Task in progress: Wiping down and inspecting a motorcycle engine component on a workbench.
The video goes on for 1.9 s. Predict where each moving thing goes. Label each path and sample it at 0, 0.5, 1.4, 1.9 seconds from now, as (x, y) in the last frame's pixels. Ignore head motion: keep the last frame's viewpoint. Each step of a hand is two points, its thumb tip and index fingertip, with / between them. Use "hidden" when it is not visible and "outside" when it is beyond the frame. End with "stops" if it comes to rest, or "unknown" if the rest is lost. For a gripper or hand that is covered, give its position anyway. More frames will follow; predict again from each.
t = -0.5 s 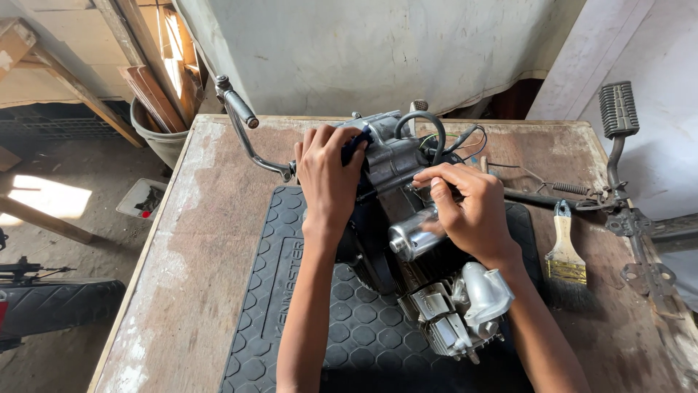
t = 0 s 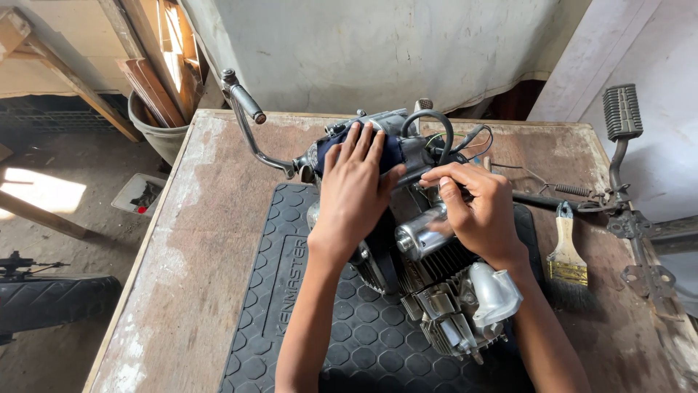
dark blue cloth: (354, 151) (358, 159) (361, 136) (362, 127)
left hand: (404, 166)/(381, 132) (415, 188)/(375, 137) (406, 159)/(383, 116) (401, 164)/(378, 121)

